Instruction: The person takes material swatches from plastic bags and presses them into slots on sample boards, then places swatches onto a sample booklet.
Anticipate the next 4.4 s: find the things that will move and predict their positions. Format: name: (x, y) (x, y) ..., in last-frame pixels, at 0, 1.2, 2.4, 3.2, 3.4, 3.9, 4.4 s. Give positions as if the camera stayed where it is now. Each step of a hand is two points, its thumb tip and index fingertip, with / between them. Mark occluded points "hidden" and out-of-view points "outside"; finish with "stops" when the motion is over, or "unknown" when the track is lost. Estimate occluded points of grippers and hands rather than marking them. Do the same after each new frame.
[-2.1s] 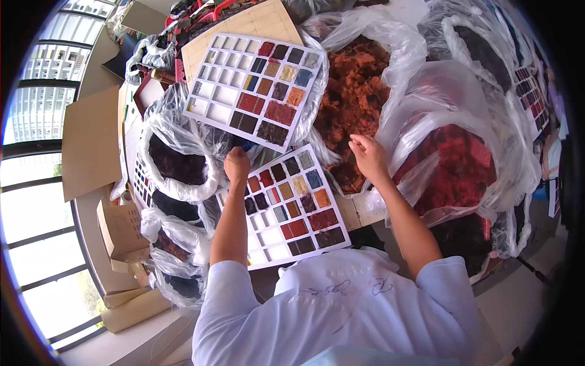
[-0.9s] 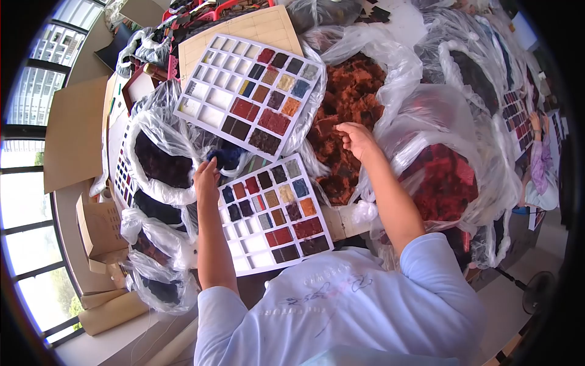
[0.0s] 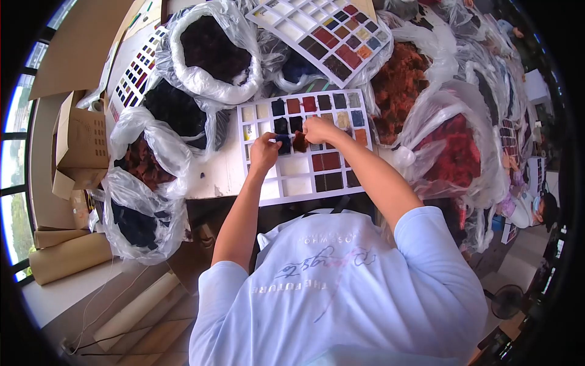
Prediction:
large red swatch: hidden hidden (444, 136) (422, 154) (388, 139) (288, 163) (297, 163)
large dark brown swatch: hidden hidden (459, 232) (460, 205) (431, 194) (301, 188) (298, 186)
left hand: (279, 143)/(276, 138) (291, 160)/(294, 150) (451, 148)/(448, 144) (439, 161)/(436, 161) (401, 145)/(398, 147) (280, 163)/(282, 158) (287, 161)/(291, 156)
right hand: (309, 136)/(307, 135) (301, 157)/(302, 153) (460, 234)/(463, 236) (462, 212)/(464, 212) (439, 204)/(439, 203) (312, 191)/(312, 193) (309, 189)/(315, 192)

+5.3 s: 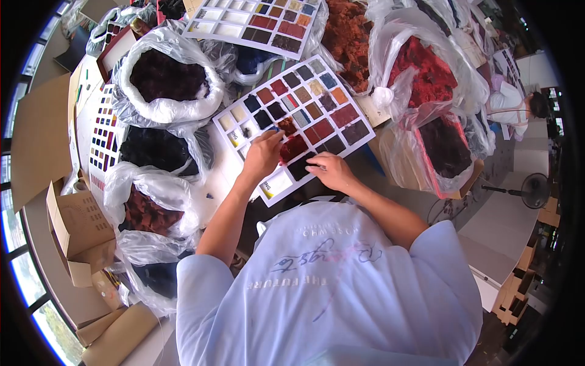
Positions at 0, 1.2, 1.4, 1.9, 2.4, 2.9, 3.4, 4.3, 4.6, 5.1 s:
white swatch sample board: (292, 126) (422, 51) (445, 34) (433, 37) (436, 33) (425, 15) stops
white swatch sample board: (256, 13) (254, 17) (250, 22) (270, 81) (282, 136) (276, 129) stops
large red swatch: (292, 148) (431, 71) (431, 71) hidden hidden hidden hidden hidden hidden hidden
large dark brown swatch: (303, 166) (447, 91) (447, 91) hidden hidden hidden hidden hidden hidden hidden
dark navy swatch: hidden hidden hidden hidden hidden hidden (177, 276) (168, 253) (203, 167) (232, 111)
reddish brown swatch: hidden hidden hidden hidden hidden hidden (152, 227) (173, 177) (258, 117) (240, 97)
left hand: (280, 144)/(282, 132) (253, 45)/(252, 50) (242, 39)/(242, 41) (311, 121)/(300, 118) (321, 169)/(321, 167) (188, 267)/(191, 266) (181, 273)/(183, 277) (169, 254)/(167, 253) (203, 165)/(199, 162) (229, 110)/(224, 109)
right hand: (309, 169)/(311, 163) (456, 92)/(453, 78) (472, 68)/(467, 61) (445, 58)/(441, 59) (429, 49)/(425, 51) (280, 114)/(280, 116) (155, 225)/(156, 221) (185, 177)/(189, 172) (260, 117)/(262, 111) (250, 103)/(250, 101)

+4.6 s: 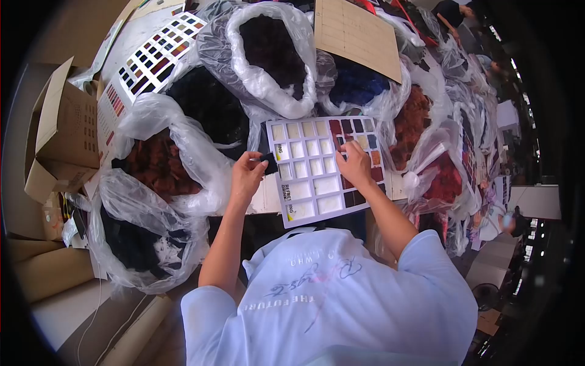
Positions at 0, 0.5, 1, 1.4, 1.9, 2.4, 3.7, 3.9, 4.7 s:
dark navy swatch: (268, 164) (303, 129) (309, 128) stops
reddish brown swatch: (342, 154) (318, 128) stops
black fuzzy swatch: hidden hidden hidden hidden hidden hidden (218, 139) (219, 144) (234, 274)
dark purple fuzzy swatch: hidden hidden hidden hidden hidden hidden (286, 78) (285, 70) (258, 254)
left hand: (266, 161)/(262, 157) (302, 126)/(296, 121) (308, 131)/(307, 120) (308, 134)/(310, 124) (305, 133)/(304, 132) (220, 121)/(218, 122) (221, 142)/(214, 134) (222, 146)/(216, 137) (234, 276)/(232, 280)
right hand: (339, 153)/(343, 149) (328, 134)/(329, 132) (334, 133)/(333, 132) (335, 131)/(328, 127) (328, 133)/(321, 125) (321, 122)/(321, 116) (287, 83)/(287, 75) (294, 74)/(292, 66) (266, 246)/(269, 244)

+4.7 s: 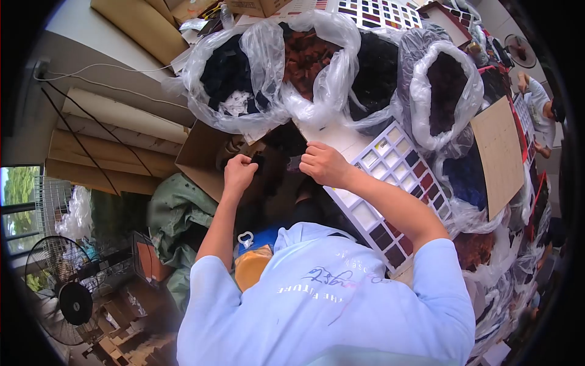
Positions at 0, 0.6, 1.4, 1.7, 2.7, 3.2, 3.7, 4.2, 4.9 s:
black fuzzy swatch: (257, 163) (312, 161) (403, 171) (405, 170) hidden hidden hidden hidden hidden
dark purple fuzzy swatch: (295, 164) (395, 192) (406, 182) (409, 181) hidden hidden hidden hidden hidden
left hand: (254, 163)/(250, 164) (310, 163)/(307, 161) (401, 169)/(404, 163) (400, 173)/(399, 171) (457, 177)/(456, 177) (449, 185)/(448, 180) (453, 186)/(452, 181) (455, 191)/(454, 186) (457, 192)/(456, 186)
right hand: (306, 168)/(310, 168) (398, 201)/(402, 201) (408, 189)/(409, 191) (410, 184)/(410, 181) (463, 265)/(462, 263) (468, 240)/(473, 235) (465, 245)/(469, 245) (460, 244)/(463, 243) (462, 239)/(461, 235)

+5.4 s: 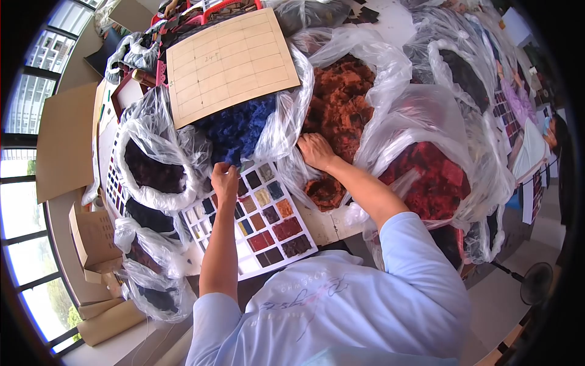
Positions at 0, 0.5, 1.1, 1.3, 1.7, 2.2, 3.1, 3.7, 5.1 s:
blue fuzzy swatch: (233, 157) (228, 154) (210, 207) (198, 234) (169, 298) (193, 343) (182, 339) (186, 347) (186, 281)
rust orange fuzzy swatch: hidden (300, 139) (304, 179) (292, 216) (170, 305) (184, 342) hidden hidden (242, 240)
left hand: (231, 165)/(228, 165) (229, 163)/(226, 163) (221, 200)/(221, 200) (215, 220)/(215, 219) (189, 282)/(188, 281) (207, 332)/(207, 331) (199, 326)/(196, 326) (197, 338)/(196, 335) (194, 275)/(194, 274)
right hand: (304, 146)/(302, 143) (298, 138)/(303, 137) (323, 166)/(321, 157) (328, 191)/(324, 186) (204, 273)/(198, 273) (200, 322)/(202, 318) (200, 323)/(198, 324) (204, 330)/(203, 329) (280, 211)/(278, 210)

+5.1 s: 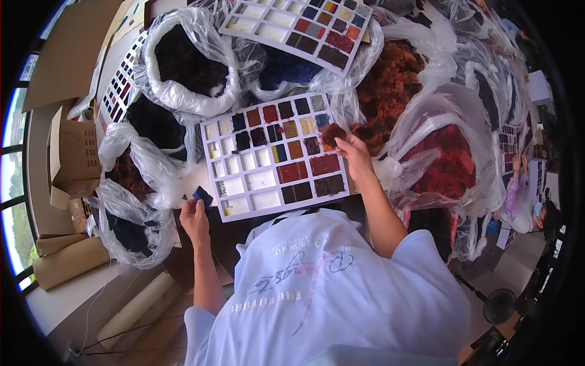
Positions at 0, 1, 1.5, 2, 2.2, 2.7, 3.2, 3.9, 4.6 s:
blue fuzzy swatch: (202, 197) (259, 160) (253, 156) hidden hidden hidden hidden (244, 154) (244, 154)
rust orange fuzzy swatch: (332, 136) (274, 158) (267, 155) hidden hidden hidden hidden (257, 149) (257, 149)
large red swatch: hidden hidden hidden hidden hidden (453, 142) (431, 164) (422, 184) (343, 188)
large dark brown swatch: hidden hidden hidden hidden hidden hidden hidden (454, 223) (437, 243)
left hand: (199, 200)/(198, 200) (240, 160)/(237, 159) (249, 161)/(252, 163) (420, 175)/(418, 170) (452, 144)/(450, 132) (455, 145)/(449, 137) (432, 159)/(428, 156) (418, 182)/(418, 179) (335, 195)/(333, 193)
right hand: (339, 136)/(335, 136) (265, 163)/(262, 155) (277, 157)/(276, 152) (418, 213)/(416, 210) (438, 236)/(435, 234) (452, 234)/(453, 233) (434, 225)/(436, 224) (453, 233)/(457, 229) (438, 241)/(441, 241)

